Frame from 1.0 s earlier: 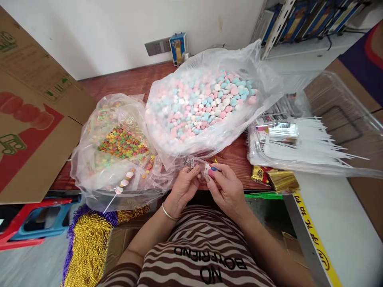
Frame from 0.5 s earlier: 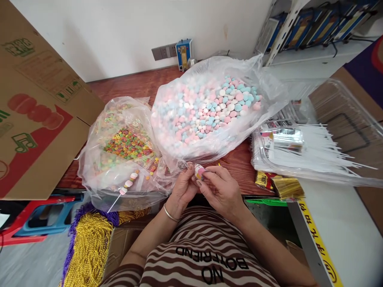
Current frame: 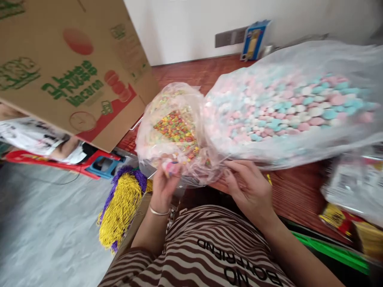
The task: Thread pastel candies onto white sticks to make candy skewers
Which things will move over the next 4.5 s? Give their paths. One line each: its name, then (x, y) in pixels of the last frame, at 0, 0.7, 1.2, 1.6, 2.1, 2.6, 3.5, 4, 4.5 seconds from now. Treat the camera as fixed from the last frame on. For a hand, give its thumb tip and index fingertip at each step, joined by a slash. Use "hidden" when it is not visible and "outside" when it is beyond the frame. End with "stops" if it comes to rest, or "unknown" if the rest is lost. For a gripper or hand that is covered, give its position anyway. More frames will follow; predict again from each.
pastel candy skewer on white stick: (173, 163) (172, 159) (200, 158) (219, 166) (230, 174) (237, 171) (243, 174) (241, 176) (234, 176)
clear printed candy wrapper: (170, 168) (127, 180) (172, 158) (184, 154) (188, 156) (194, 152) (200, 154) (203, 155) (209, 155)
left hand: (168, 157)/(163, 162) (127, 176)/(126, 182) (170, 151)/(170, 158) (185, 148)/(183, 157) (192, 152)/(187, 155) (200, 150)/(195, 156) (208, 152)/(203, 157) (212, 155)/(206, 157) (216, 149)/(213, 152)
right hand: (226, 173)/(221, 165) (174, 169)/(173, 170) (219, 172)/(213, 170) (238, 184)/(231, 179) (252, 191)/(245, 190) (255, 190)/(250, 186) (255, 192)/(252, 193) (256, 191)/(253, 199) (243, 194)/(237, 192)

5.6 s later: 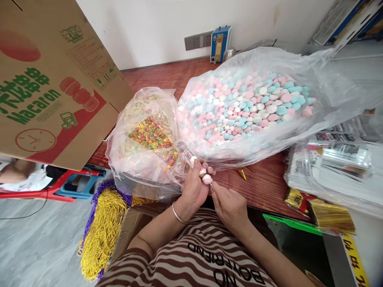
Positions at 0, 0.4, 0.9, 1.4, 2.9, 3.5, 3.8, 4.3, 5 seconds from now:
pastel candy skewer on white stick: (206, 179) (206, 180) (206, 181) (213, 177) (212, 171) (216, 171) (221, 171) (215, 174) (217, 173)
clear printed candy wrapper: (190, 158) (183, 159) (190, 154) (189, 156) (193, 152) (196, 151) (202, 145) (201, 149) (198, 152)
left hand: (198, 157)/(203, 161) (187, 150)/(187, 150) (197, 155)/(204, 157) (192, 148)/(194, 149) (197, 143)/(203, 148) (196, 142)/(203, 148) (203, 145)/(212, 146) (207, 142)/(211, 147) (209, 145)/(208, 148)
right hand: (214, 191)/(207, 182) (216, 189)/(213, 182) (213, 188)/(211, 196) (219, 186)/(217, 182) (221, 186)/(213, 181) (224, 185)/(218, 178) (228, 182)/(223, 192) (220, 186)/(215, 182) (224, 187)/(221, 183)

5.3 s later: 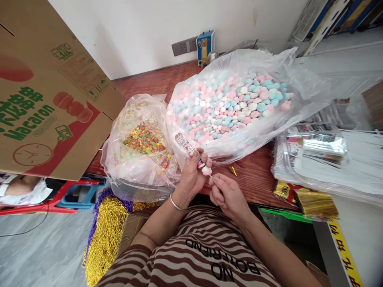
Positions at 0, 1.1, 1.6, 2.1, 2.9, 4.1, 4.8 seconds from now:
pastel candy skewer on white stick: (206, 170) (204, 169) (208, 170) (210, 171) (211, 173) (211, 175) (215, 175)
left hand: (199, 151)/(204, 152) (191, 143)/(201, 148) (196, 146)/(195, 150) (184, 142)/(192, 146) (190, 143)/(196, 148) (196, 147)/(206, 148) (208, 160)/(206, 163)
right hand: (212, 176)/(209, 185) (211, 178)/(208, 185) (217, 183)/(213, 176) (220, 185)/(216, 177) (222, 185)/(216, 175) (218, 182)/(216, 190) (220, 188)/(217, 184)

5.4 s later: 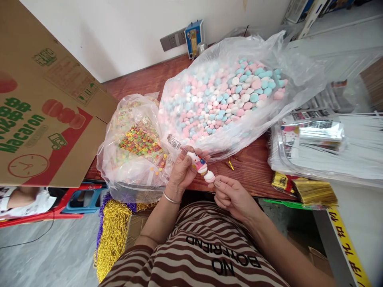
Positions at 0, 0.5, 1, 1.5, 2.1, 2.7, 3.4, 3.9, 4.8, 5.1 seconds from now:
pastel candy skewer on white stick: (208, 175) (209, 171) (209, 169) (214, 166) (207, 165) (203, 168) (202, 172) (209, 166) (206, 167) (205, 168)
clear printed candy wrapper: (187, 154) (188, 152) (191, 148) (199, 147) (193, 145) (189, 152) (184, 153) (198, 149) (193, 152) (196, 153)
left hand: (191, 156)/(191, 151) (203, 160)/(204, 158) (212, 162)/(209, 150) (214, 163)/(208, 146) (204, 147)/(206, 143) (198, 144)/(200, 143) (191, 161)/(203, 147) (210, 158)/(208, 157) (189, 136)/(198, 141) (188, 138)/(199, 142)
right hand: (215, 179)/(210, 189) (215, 177)/(213, 186) (215, 178)/(211, 178) (218, 176)/(214, 175) (214, 179)/(210, 177) (209, 178)/(207, 181) (212, 180)/(209, 187) (213, 177)/(213, 183) (208, 179)/(207, 182) (208, 180)/(205, 180)

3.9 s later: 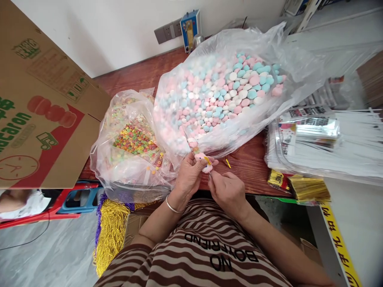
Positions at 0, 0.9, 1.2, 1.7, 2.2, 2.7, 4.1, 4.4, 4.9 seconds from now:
pastel candy skewer on white stick: (206, 166) (202, 167) (202, 167) (206, 160) (203, 162) (210, 150) (209, 156) (198, 160) (201, 164)
clear printed candy wrapper: (194, 148) (189, 151) (192, 152) (194, 146) (191, 147) (203, 136) (201, 142) (186, 148) (190, 150)
left hand: (207, 158)/(204, 157) (186, 135)/(195, 140) (184, 137)/(195, 141) (197, 142)/(206, 147) (196, 142)/(201, 145) (215, 158)/(212, 149) (202, 156)/(199, 152) (184, 133)/(191, 133) (196, 137)/(204, 138)
right hand: (210, 176)/(210, 183) (205, 178)/(204, 181) (205, 179)/(202, 179) (210, 166)/(208, 173) (211, 172)/(206, 177) (216, 159)/(213, 168) (213, 166)/(208, 173) (209, 173)/(206, 167) (210, 173)/(208, 183)

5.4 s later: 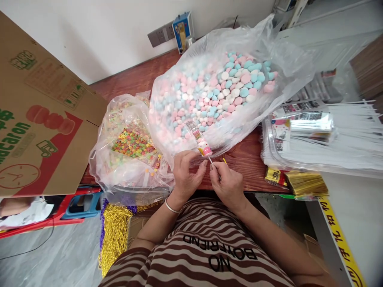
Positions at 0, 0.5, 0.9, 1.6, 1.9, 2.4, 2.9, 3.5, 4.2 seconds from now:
pastel candy skewer on white stick: (206, 151) (206, 153) (206, 152) (201, 156) (193, 164) (199, 162) (203, 154) stops
clear printed candy wrapper: (199, 139) (199, 140) (199, 140) (191, 144) (183, 156) (189, 152) (196, 143) (200, 140) (194, 142)
left hand: (204, 161)/(197, 154) (201, 161)/(203, 156) (200, 160)/(204, 156) (183, 149)/(186, 145) (177, 135)/(181, 137) (202, 148)/(201, 141) (202, 163)/(203, 156) (201, 161)/(204, 159) (203, 166)/(206, 167)
right hand: (213, 167)/(210, 169) (211, 169)/(208, 171) (212, 169)/(209, 171) (211, 171)/(207, 172) (206, 177)/(203, 170) (205, 172)/(203, 178) (208, 169)/(207, 171) (208, 169)/(207, 168) (210, 171)/(208, 172)

